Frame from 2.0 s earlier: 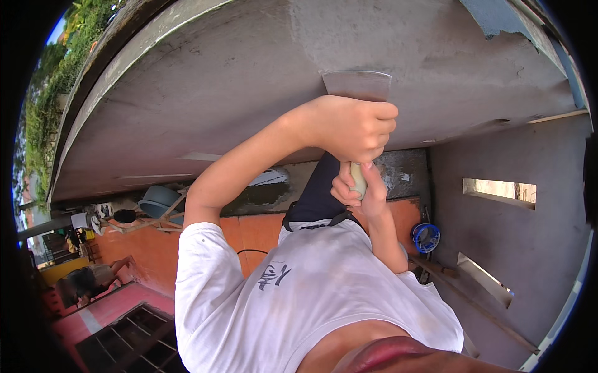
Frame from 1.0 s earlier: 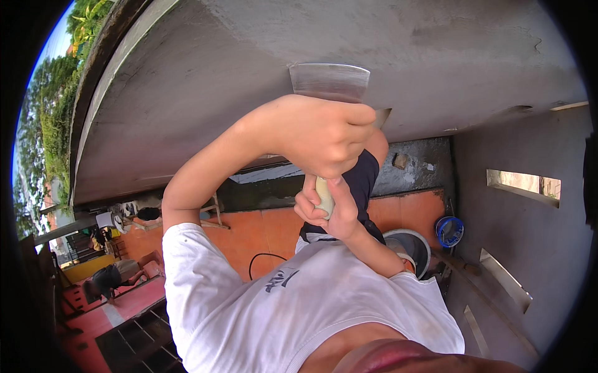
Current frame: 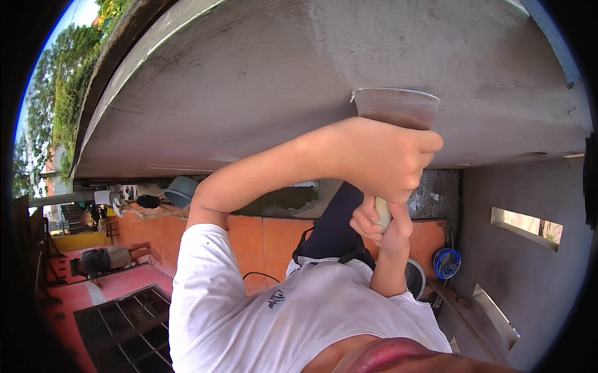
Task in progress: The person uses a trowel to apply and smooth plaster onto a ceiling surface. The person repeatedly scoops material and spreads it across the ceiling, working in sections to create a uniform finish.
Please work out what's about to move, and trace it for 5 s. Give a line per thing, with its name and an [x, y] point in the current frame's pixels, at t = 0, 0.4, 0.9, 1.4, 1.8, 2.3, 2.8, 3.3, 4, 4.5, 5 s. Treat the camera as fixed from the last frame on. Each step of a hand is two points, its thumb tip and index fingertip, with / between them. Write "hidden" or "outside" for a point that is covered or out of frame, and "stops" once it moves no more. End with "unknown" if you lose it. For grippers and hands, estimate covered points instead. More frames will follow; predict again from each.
metal scraper trowel with cream handle: [395, 110] [399, 118] [379, 107] [381, 97] [386, 84] [418, 38] [394, 76] [398, 60] [403, 35] [405, 41] outside
left hand: [382, 169]/[378, 168] [382, 172]/[381, 169] [371, 171]/[366, 169] [366, 167]/[364, 161] [354, 184]/[355, 157] [370, 162]/[380, 143] [368, 192]/[372, 156] [365, 187]/[375, 157] [366, 214]/[373, 143] [364, 223]/[374, 147] [371, 191]/[375, 119]
right hand: [397, 187]/[372, 217] [394, 195]/[372, 222] [383, 191]/[359, 220] [380, 192]/[351, 221] [383, 194]/[345, 226] [413, 182]/[367, 225] [396, 190]/[363, 231] [402, 192]/[367, 236] [406, 187]/[368, 243] [405, 190]/[367, 244] [416, 167]/[374, 231]

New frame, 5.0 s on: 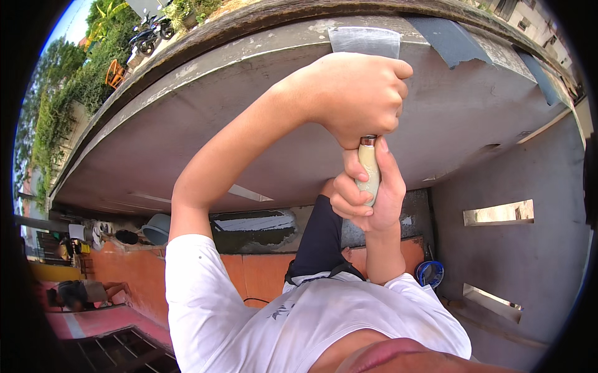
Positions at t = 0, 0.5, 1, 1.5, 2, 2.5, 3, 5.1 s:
metal scraper trowel with cream handle: [365, 46] [371, 65] [371, 70] [372, 65] [360, 131] [372, 222] [377, 131] [387, 122]
left hand: [358, 163]/[356, 115] [349, 158]/[357, 132] [355, 150]/[359, 135] [356, 150]/[360, 133] [359, 180]/[360, 173] [372, 226]/[401, 221] [390, 181]/[391, 179] [401, 160]/[391, 162]
right hand: [383, 136]/[366, 179] [383, 152]/[361, 192] [382, 155]/[356, 194] [383, 154]/[359, 192] [370, 183]/[359, 206] [380, 234]/[379, 241] [410, 199]/[396, 193] [403, 180]/[401, 165]

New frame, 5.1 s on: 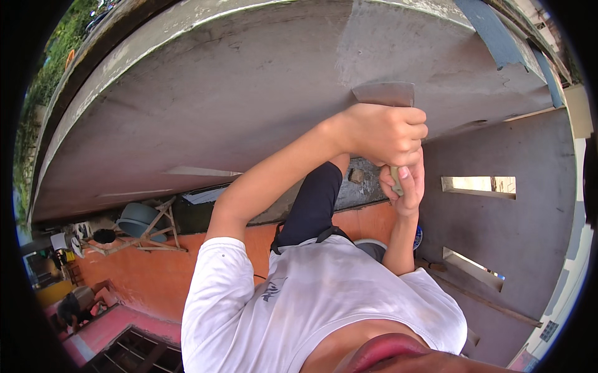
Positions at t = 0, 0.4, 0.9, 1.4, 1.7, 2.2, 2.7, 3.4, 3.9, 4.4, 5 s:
metal scraper trowel with cream handle: [385, 97] [386, 91] [373, 92] [362, 90] [357, 92] [353, 80] [350, 100] [355, 93] [349, 99] [345, 95] [350, 99]
left hand: [401, 143]/[391, 146] [400, 143]/[390, 143] [376, 156]/[373, 148] [358, 156]/[359, 148] [352, 152]/[351, 144] [348, 145]/[345, 138] [348, 156]/[343, 148] [348, 148]/[345, 141] [339, 150]/[337, 144] [340, 148]/[341, 141] [354, 153]/[350, 143]
right hand: [402, 165]/[398, 146] [402, 162]/[394, 148] [387, 167]/[378, 158] [372, 168]/[361, 153] [370, 163]/[351, 147] [361, 161]/[338, 144] [359, 171]/[342, 153] [362, 162]/[343, 146] [352, 169]/[334, 152] [353, 168]/[338, 147] [355, 172]/[349, 147]

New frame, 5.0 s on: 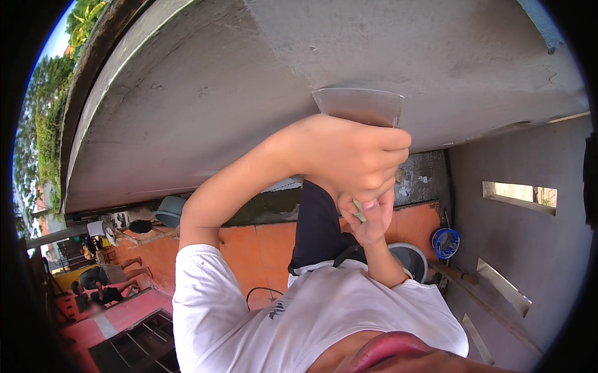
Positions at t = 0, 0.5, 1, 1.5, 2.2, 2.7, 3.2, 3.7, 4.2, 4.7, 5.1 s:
metal scraper trowel with cream handle: [359, 108] [370, 91] [364, 99] [365, 84] [373, 46] [353, 70] [366, 30] [358, 39] [364, 26] [369, 28] [372, 28]
left hand: [362, 175]/[357, 163] [363, 167]/[355, 163] [359, 175]/[353, 163] [359, 174]/[354, 168] [359, 167]/[352, 150] [332, 188]/[340, 164] [345, 164]/[351, 145] [336, 175]/[345, 161] [344, 174]/[348, 158] [353, 174]/[356, 153] [360, 166]/[354, 150]
right hand: [364, 196]/[362, 163] [370, 200]/[360, 165] [372, 198]/[357, 169] [374, 203]/[363, 160] [377, 198]/[354, 154] [366, 204]/[334, 178] [382, 193]/[349, 153] [373, 205]/[347, 169] [371, 208]/[359, 159] [379, 208]/[361, 156] [384, 197]/[361, 150]

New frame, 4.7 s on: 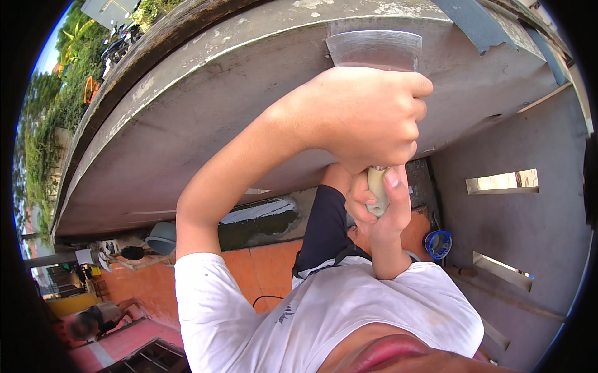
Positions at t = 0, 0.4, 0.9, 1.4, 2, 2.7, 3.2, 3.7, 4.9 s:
metal scraper trowel with cream handle: [376, 53] [376, 53] [374, 59] [375, 49] [379, 45] [374, 49] [381, 37] [377, 51] [369, 48]
left hand: [369, 151]/[371, 134] [372, 147]/[368, 135] [364, 153]/[368, 139] [361, 151]/[367, 136] [362, 151]/[365, 135] [361, 152]/[364, 134] [362, 147]/[368, 130] [360, 152]/[368, 136] [353, 147]/[361, 134]

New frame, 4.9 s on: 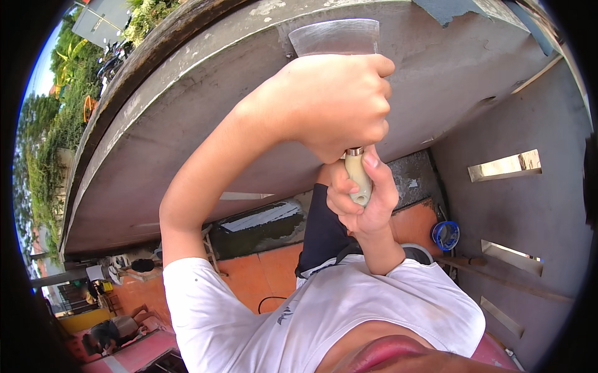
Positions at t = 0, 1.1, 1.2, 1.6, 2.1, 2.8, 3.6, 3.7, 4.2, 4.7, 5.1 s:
metal scraper trowel with cream handle: [336, 40] [353, 41] [358, 32] [361, 35] [361, 19] [354, 35] [350, 26] [350, 38] [332, 41] [330, 111] [335, 58]
left hand: [333, 139]/[338, 125] [340, 139]/[347, 124] [340, 135]/[348, 118] [341, 137]/[347, 120] [338, 132]/[345, 110] [339, 137]/[345, 120] [348, 129]/[354, 120] [344, 132]/[351, 123] [336, 132]/[343, 127] [339, 173]/[342, 168] [346, 157]/[348, 152]
right hand: [372, 151]/[341, 135] [380, 151]/[348, 138] [382, 146]/[349, 134] [382, 148]/[350, 143] [377, 143]/[346, 128] [377, 150]/[344, 133] [381, 145]/[363, 128] [379, 148]/[361, 134] [369, 150]/[350, 134] [359, 183]/[347, 173] [377, 187]/[356, 165]

